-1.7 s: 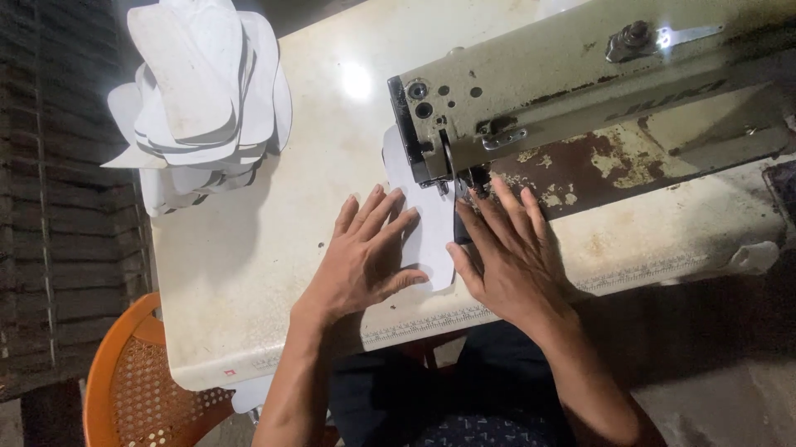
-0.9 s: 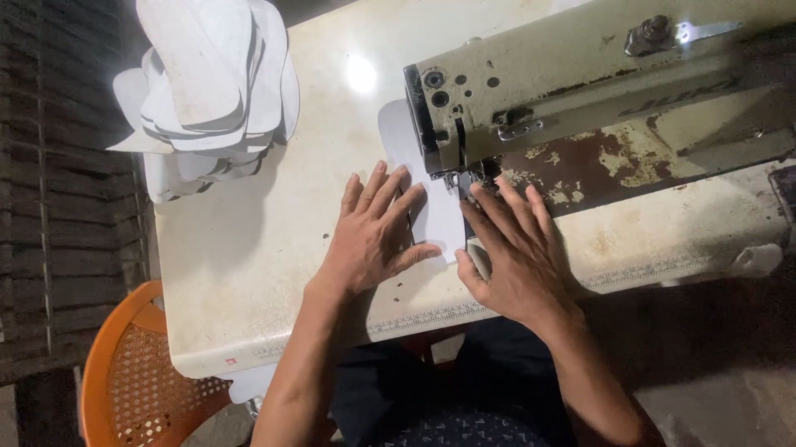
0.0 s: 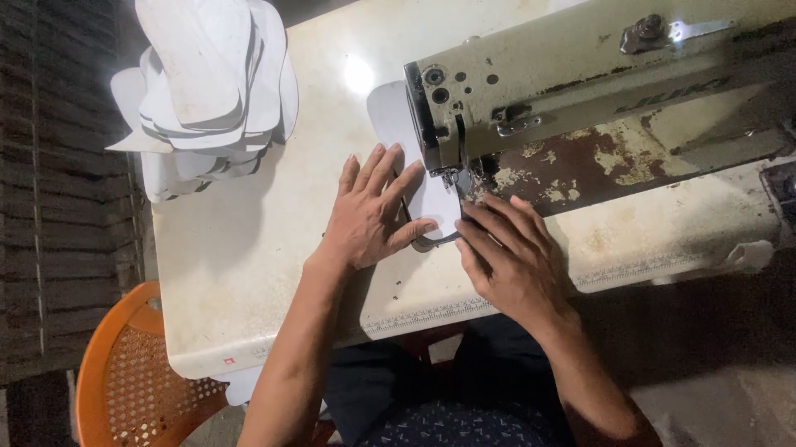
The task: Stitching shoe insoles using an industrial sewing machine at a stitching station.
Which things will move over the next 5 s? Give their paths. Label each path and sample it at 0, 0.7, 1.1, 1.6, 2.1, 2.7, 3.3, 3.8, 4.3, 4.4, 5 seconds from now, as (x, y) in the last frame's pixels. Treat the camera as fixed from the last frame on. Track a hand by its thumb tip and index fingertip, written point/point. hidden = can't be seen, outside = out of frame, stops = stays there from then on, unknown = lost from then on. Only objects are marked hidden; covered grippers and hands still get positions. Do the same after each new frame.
white shoe insole: (415, 161) (406, 140) (397, 138) (379, 171) (401, 235) (440, 245) (439, 224) (433, 204) (429, 188) (428, 184) (420, 163)
left hand: (435, 226)/(420, 164) (430, 204)/(427, 153) (426, 197)/(427, 154) (430, 224)/(417, 178) (436, 270)/(419, 225) (432, 322)/(448, 263) (456, 290)/(437, 240) (452, 269)/(428, 214) (441, 250)/(423, 195) (438, 245)/(423, 191) (429, 223)/(419, 176)
right hand: (458, 241)/(458, 226) (450, 242)/(454, 212) (442, 246)/(451, 205) (444, 249)/(452, 208) (451, 247)/(461, 213) (466, 239)/(464, 211) (464, 236)/(460, 213) (465, 233)/(460, 208) (466, 234)/(462, 208) stops

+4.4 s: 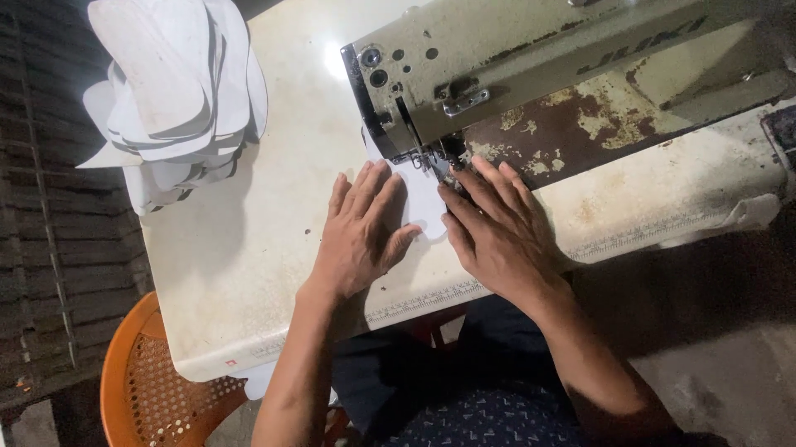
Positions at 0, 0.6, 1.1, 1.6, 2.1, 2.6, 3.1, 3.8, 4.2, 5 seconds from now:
white shoe insole: (403, 169) (395, 146) (383, 131) (367, 120) (351, 180) (398, 223) (434, 223) (425, 207) (418, 195) (403, 165)
left hand: (420, 231)/(401, 176) (410, 208)/(396, 161) (409, 193)/(397, 146) (406, 183)/(390, 145) (404, 216)/(385, 173) (439, 289)/(420, 233) (483, 308)/(470, 260) (467, 285)/(421, 220) (458, 269)/(414, 208) (287, 305)/(254, 292)
right hand: (445, 216)/(440, 192) (443, 218)/(439, 197) (437, 219)/(438, 191) (434, 222)/(433, 191) (435, 221)/(435, 191) (443, 217)/(445, 191) (452, 211)/(452, 187) (451, 214)/(448, 189) (444, 224)/(442, 192) (429, 243)/(438, 187)

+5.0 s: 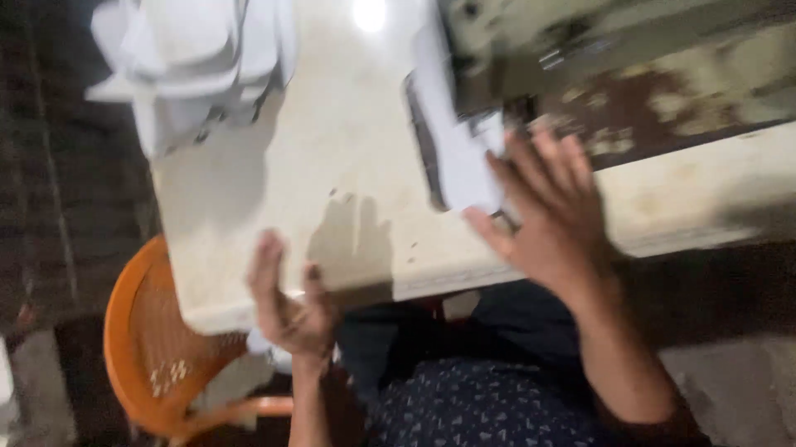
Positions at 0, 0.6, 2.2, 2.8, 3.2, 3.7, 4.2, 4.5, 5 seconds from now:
white shoe insole: (458, 124) (424, 135) (435, 53) (435, 53) (435, 53) (435, 53) outside outside outside
white shoe insole: hidden (261, 340) hidden (479, 244) (473, 219) (471, 221) (470, 213) (467, 210) (463, 201)
left hand: (310, 266)/(277, 248) (281, 323)/(266, 324) unknown
right hand: (467, 215)/(486, 154) (473, 187)/(469, 190) (469, 205)/(483, 154) (487, 218)/(467, 197) (482, 221)/(476, 178) (494, 260)/(476, 182) (496, 262)/(477, 180) (481, 259)/(474, 178) (481, 262)/(473, 175)

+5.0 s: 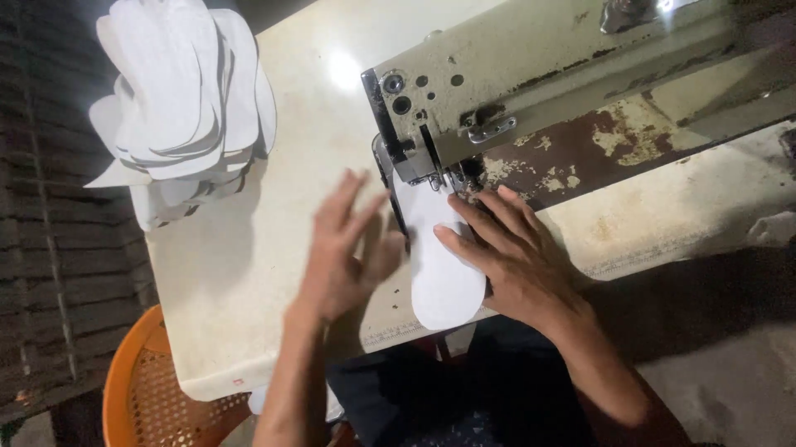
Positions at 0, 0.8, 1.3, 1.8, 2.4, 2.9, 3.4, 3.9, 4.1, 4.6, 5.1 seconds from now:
white shoe insole: (439, 248) (440, 234) (440, 224) (434, 215) (428, 200) (422, 185) (415, 173) (411, 161) (409, 158) (393, 149) (380, 160)
left hand: (394, 236)/(383, 190) (451, 286)/(427, 213) (441, 273)/(421, 205) (433, 261)/(414, 194) (426, 246)/(413, 184) (426, 245)/(412, 183) (422, 231)/(404, 186) (423, 219)/(409, 168) (422, 216)/(407, 179) (426, 209)/(407, 172) (423, 215)/(402, 181)
right hand: (465, 303)/(442, 226) (477, 237)/(454, 212) (478, 237)/(461, 212) (470, 242)/(459, 216) (446, 280)/(451, 210) (443, 265)/(465, 196) (447, 252)/(458, 211) stops

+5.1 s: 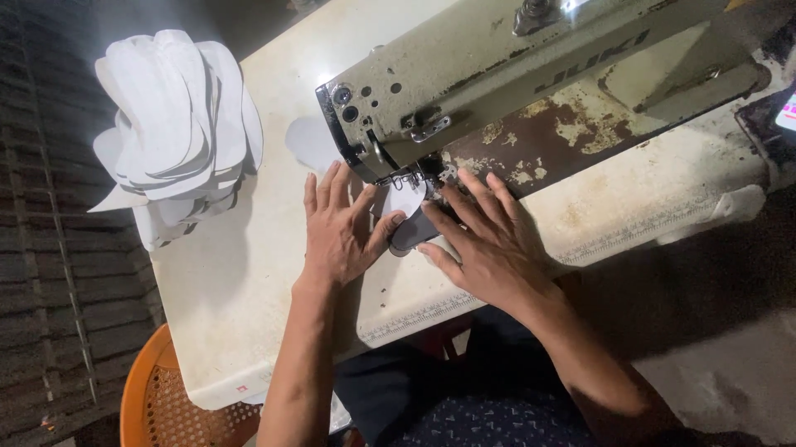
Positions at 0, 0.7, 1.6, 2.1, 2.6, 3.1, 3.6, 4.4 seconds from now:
white shoe insole: (354, 168) (347, 205) (388, 253) (408, 246) (407, 230) (399, 216) (391, 200) (383, 178)
left hand: (399, 215)/(378, 186) (396, 238)/(364, 194) (416, 316)/(383, 273) (441, 322)/(422, 286) (445, 305)/(419, 259) (438, 289)/(400, 231) (427, 274)/(391, 211) (424, 256)/(385, 191)
right hand: (422, 250)/(427, 205) (421, 250)/(422, 207) (428, 246)/(426, 212) (441, 235)/(428, 210) stops

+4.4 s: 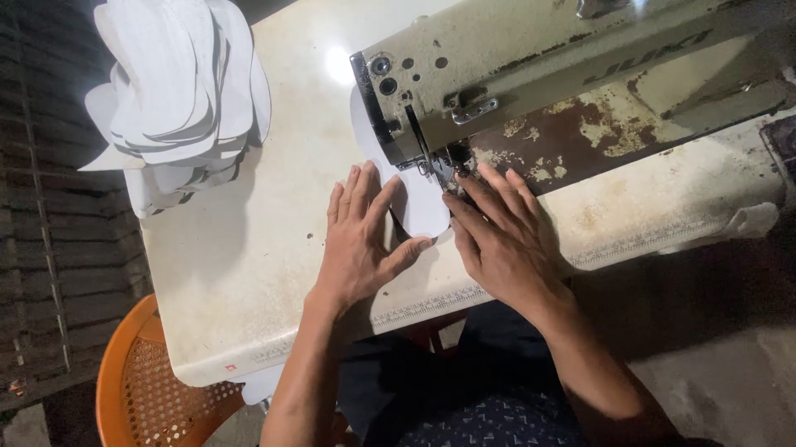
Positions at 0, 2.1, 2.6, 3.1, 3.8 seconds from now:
white shoe insole: (398, 161) (345, 191) (388, 232) (419, 240) (414, 211)
left hand: (434, 245)/(398, 175) (420, 229)/(393, 186) (427, 273)/(414, 241) (482, 324)/(459, 291) (284, 344)/(256, 338)
right hand: (454, 220)/(445, 200) (573, 391)/(570, 366) unknown

